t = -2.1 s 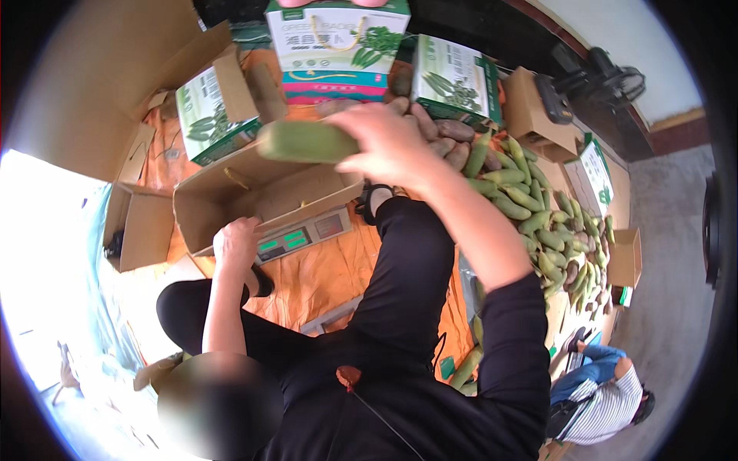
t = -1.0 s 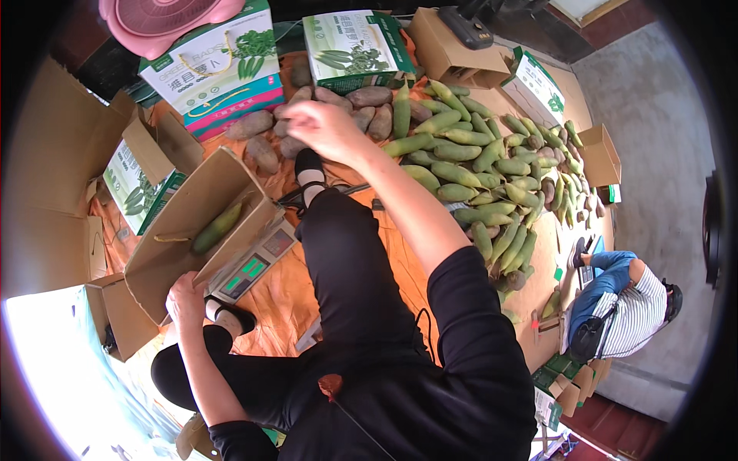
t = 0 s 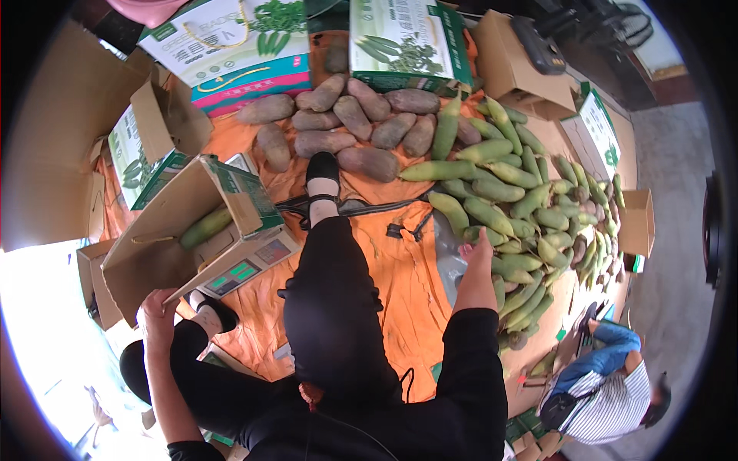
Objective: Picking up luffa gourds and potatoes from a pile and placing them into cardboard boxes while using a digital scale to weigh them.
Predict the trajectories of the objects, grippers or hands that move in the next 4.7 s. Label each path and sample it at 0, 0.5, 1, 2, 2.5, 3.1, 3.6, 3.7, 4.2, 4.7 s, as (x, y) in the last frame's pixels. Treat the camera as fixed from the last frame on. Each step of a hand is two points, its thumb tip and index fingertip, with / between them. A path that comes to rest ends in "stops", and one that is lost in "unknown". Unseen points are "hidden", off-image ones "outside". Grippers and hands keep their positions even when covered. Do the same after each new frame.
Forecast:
open cardboard gift box: (194, 240) (188, 239) (184, 239) (178, 233) (191, 234) (197, 235) (185, 239) (188, 236) (187, 240) (185, 242)
green gourd: (484, 235) (464, 253) (425, 229) (246, 225) stops
green gourd: (450, 211) (450, 211) (450, 211) (450, 211) (450, 211) (450, 206) (441, 210) (446, 210) (364, 158) (163, 245)
left hand: (175, 300)/(173, 293) (182, 297)/(182, 290) (186, 294)/(185, 287) (184, 292)/(179, 279) (182, 292)/(180, 285) (181, 296)/(180, 289) (181, 299)/(181, 291) (187, 295)/(185, 286) (189, 292)/(189, 286) (193, 290)/(191, 286)
right hand: (482, 226)/(475, 236) (456, 256)/(450, 261) (418, 272)/(419, 246) (219, 246)/(209, 226) (398, 181)/(400, 174) (444, 223)/(460, 224) (431, 225)/(447, 224) (437, 227)/(448, 224) (375, 208)/(387, 167) (190, 260)/(188, 222)

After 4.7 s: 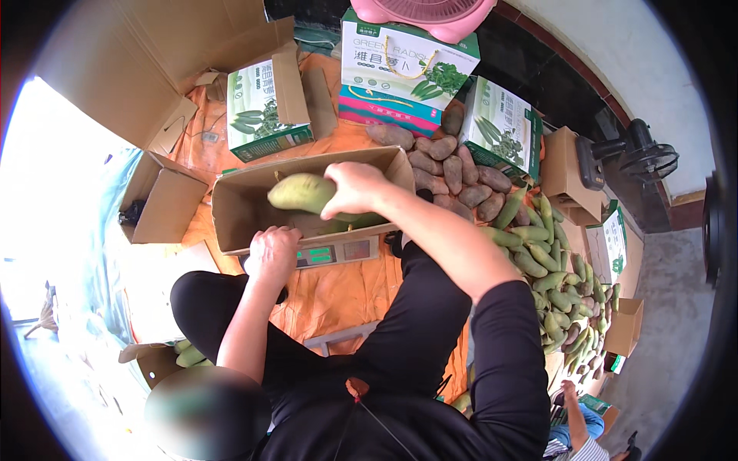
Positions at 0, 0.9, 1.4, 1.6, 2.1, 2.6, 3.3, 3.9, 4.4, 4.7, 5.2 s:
green gourd: (304, 192) (304, 225) stops
green gourd: (494, 343) (494, 343) (494, 343) (494, 339) (506, 323) (497, 340) (517, 254) (365, 174) (343, 194) stops
left hand: (296, 246)/(294, 243) (287, 244)/(287, 233) (283, 239)/(280, 226) (279, 239)/(274, 225) (279, 243)/(278, 234) (292, 247)/(292, 242) (293, 252)/(294, 247) (297, 246)/(295, 243) (295, 243)/(294, 236) (293, 251)/(296, 222) (220, 246)/(218, 204)
right hand: (329, 217)/(334, 187) (372, 169)/(369, 149) (448, 322)/(451, 321) (479, 339)/(486, 336) (497, 338)/(513, 328) (490, 348)/(502, 333) (538, 278)/(555, 265) (394, 169)/(398, 158) (464, 250)/(464, 242) (430, 327)/(430, 323) (420, 334)/(421, 331)

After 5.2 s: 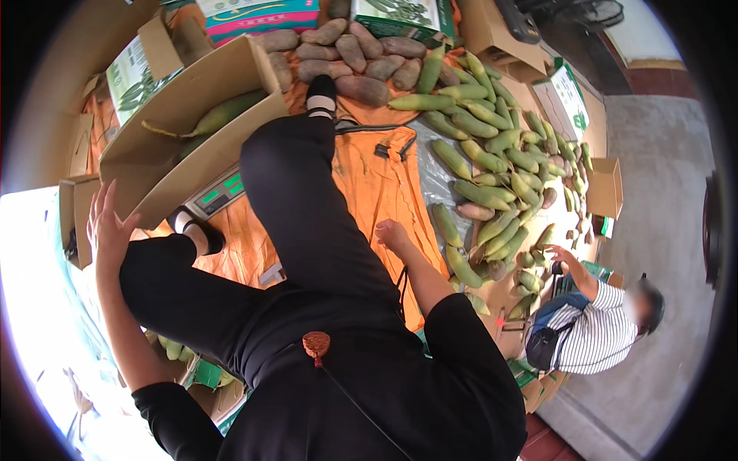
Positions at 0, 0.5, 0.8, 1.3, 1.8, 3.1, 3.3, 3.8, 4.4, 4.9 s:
green gourd: (446, 225) (446, 225) (441, 218) (436, 225) (461, 220) (186, 153) (181, 156) stops
left hand: (129, 218)/(111, 181) (121, 213)/(105, 182) (122, 209)/(107, 182) (124, 210)/(107, 183) (140, 210)/(138, 201) (140, 222)/(139, 214) (139, 224)/(136, 212) (123, 218)/(119, 207) (107, 207)/(105, 196) (107, 208)/(100, 195)
right hand: (375, 231)/(376, 228) (397, 226)/(401, 221) (440, 221)/(441, 214) (429, 230)/(441, 216) (454, 220)/(467, 206) (154, 148)/(140, 123) (193, 94)/(183, 78) (374, 210)/(375, 205) (418, 261)/(424, 255) (449, 264)/(464, 246)

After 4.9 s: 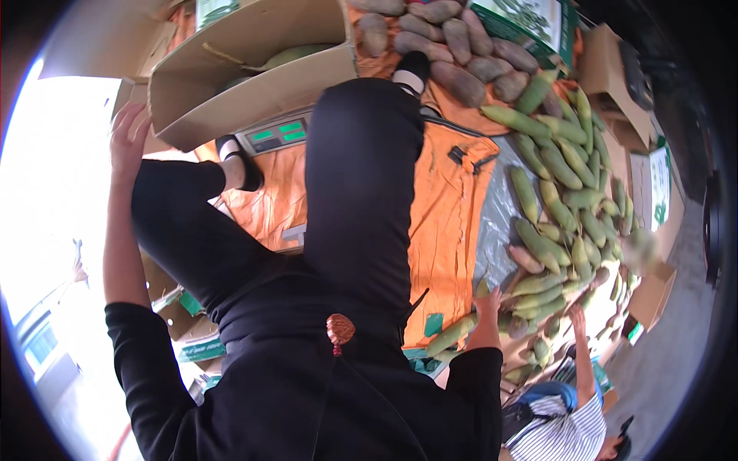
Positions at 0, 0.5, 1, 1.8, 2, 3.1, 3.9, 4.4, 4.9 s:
green gourd: (482, 293) (472, 296) (495, 285) outside (294, 2) (291, 60) stops
green gourd: (524, 194) (524, 194) (524, 194) (524, 194) (524, 194) (524, 194) (524, 194) (514, 179) (499, 199)
left hand: (144, 120)/(140, 106) (147, 123)/(142, 109) (162, 133)/(161, 125) (165, 142)/(167, 137) (165, 141)/(167, 135) (161, 130)/(159, 117) (150, 132)/(148, 109) (139, 139)/(137, 118) (150, 129)/(147, 107)
right hand: (474, 295)/(497, 283) (464, 300)/(477, 291) (495, 279)/(511, 274) outside (251, 8)/outside (442, 225)/(440, 222) (446, 205)/(451, 201) (506, 187)/(524, 172) (502, 209)/(505, 195)

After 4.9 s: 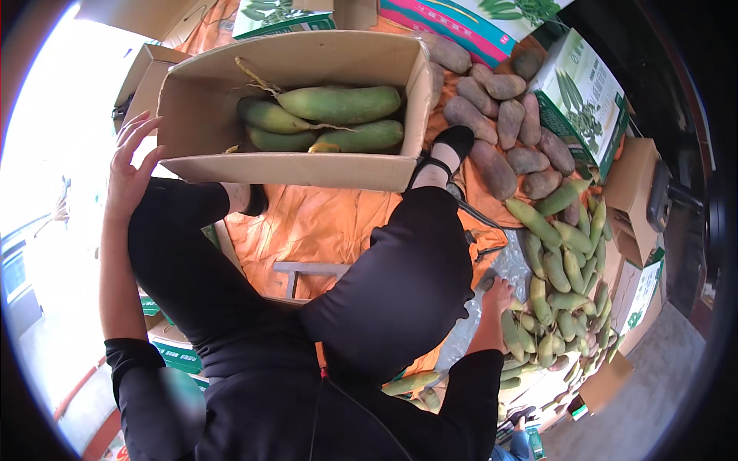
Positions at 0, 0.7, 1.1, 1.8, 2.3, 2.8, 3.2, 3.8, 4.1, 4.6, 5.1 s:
green gourd: (491, 284) (533, 263) (607, 176) (267, 137) stops
left hand: (158, 148)/(158, 118) (165, 166)/(165, 152) (172, 165)/(171, 151) (165, 157)/(163, 144) (162, 151)/(161, 140) (164, 147)/(163, 133) (164, 148)/(162, 130) (160, 149)/(155, 117) (167, 151)/(154, 110) (176, 143)/(173, 97) (176, 142)/(185, 106)
right hand: (491, 293)/(498, 280) (548, 269)/(556, 263) (674, 238)/(677, 172) (220, 110)/(239, 66) (410, 88)/(422, 62) (446, 101)/(457, 81) (454, 106)/(463, 90) (439, 108)/(454, 94) (424, 109)/(444, 94) (409, 121)/(438, 120) (427, 140)/(441, 143)

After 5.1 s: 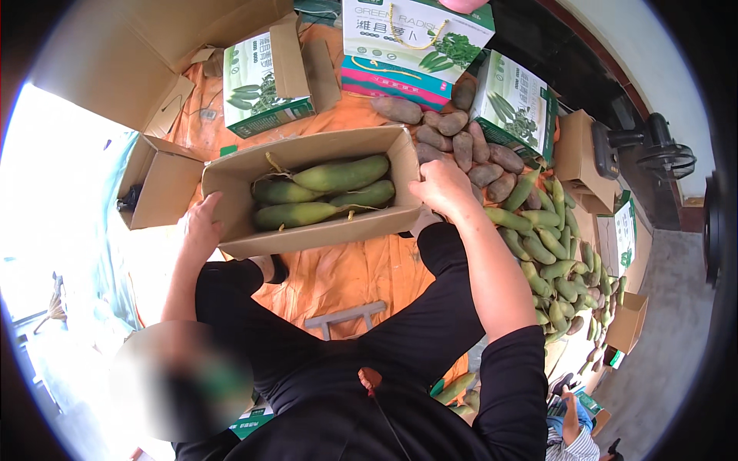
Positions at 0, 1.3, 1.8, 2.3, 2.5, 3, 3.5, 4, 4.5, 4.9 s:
open cardboard gift box: (311, 191) (147, 268) (157, 303) (143, 303) stops
printed cardboard gift box: (274, 81) (274, 81) (274, 81) (274, 81) (274, 81) (274, 81) (274, 81) (274, 81) (265, 85) (250, 84)
left hand: (215, 226)/(216, 195) (121, 301)/(124, 293) (139, 333)/(139, 325) (170, 309)/(166, 301) (200, 303)/(192, 293) (212, 326)/(198, 310) (209, 233)/(203, 211) (311, 125)/(319, 112) (296, 126)/(294, 118) (252, 121)/(251, 120)
right hand: (415, 186)/(423, 185) (187, 226)/(197, 217) (195, 295)/(198, 291) (226, 201)/(232, 204) (306, 186)/(312, 191) (346, 207)/(345, 204) (329, 237)/(330, 224) (364, 262)/(359, 238) (385, 269)/(380, 242) (381, 271)/(382, 249)

